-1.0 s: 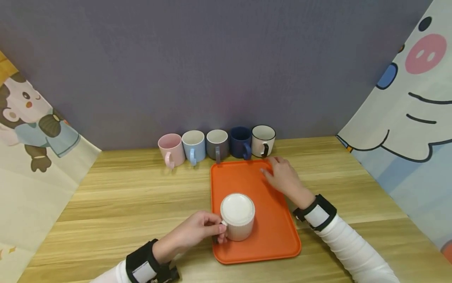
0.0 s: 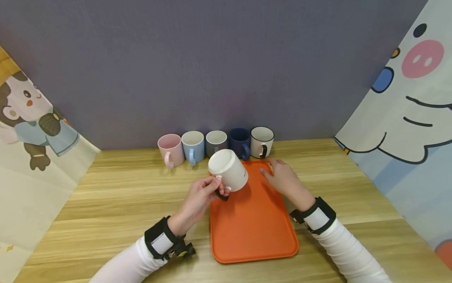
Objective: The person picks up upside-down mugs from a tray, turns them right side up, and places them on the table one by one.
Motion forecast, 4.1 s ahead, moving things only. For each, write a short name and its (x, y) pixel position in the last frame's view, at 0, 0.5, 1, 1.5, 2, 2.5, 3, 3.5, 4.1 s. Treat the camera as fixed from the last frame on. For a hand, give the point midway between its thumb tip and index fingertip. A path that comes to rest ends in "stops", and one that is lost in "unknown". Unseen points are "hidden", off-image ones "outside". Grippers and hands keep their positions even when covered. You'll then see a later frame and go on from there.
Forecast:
white ribbed mug with black rim and handle: (228, 171) (227, 155) (230, 145) (235, 140) (238, 136) (241, 134) (242, 133) (243, 133) (254, 132)
left hand: (223, 185) (224, 169) (228, 158) (234, 151) (236, 150) (241, 151) (241, 150) (245, 156) (247, 160)
right hand: (265, 166) (258, 171) (248, 169) (245, 164) (245, 161) (248, 154) (254, 149) (261, 148) (269, 146)

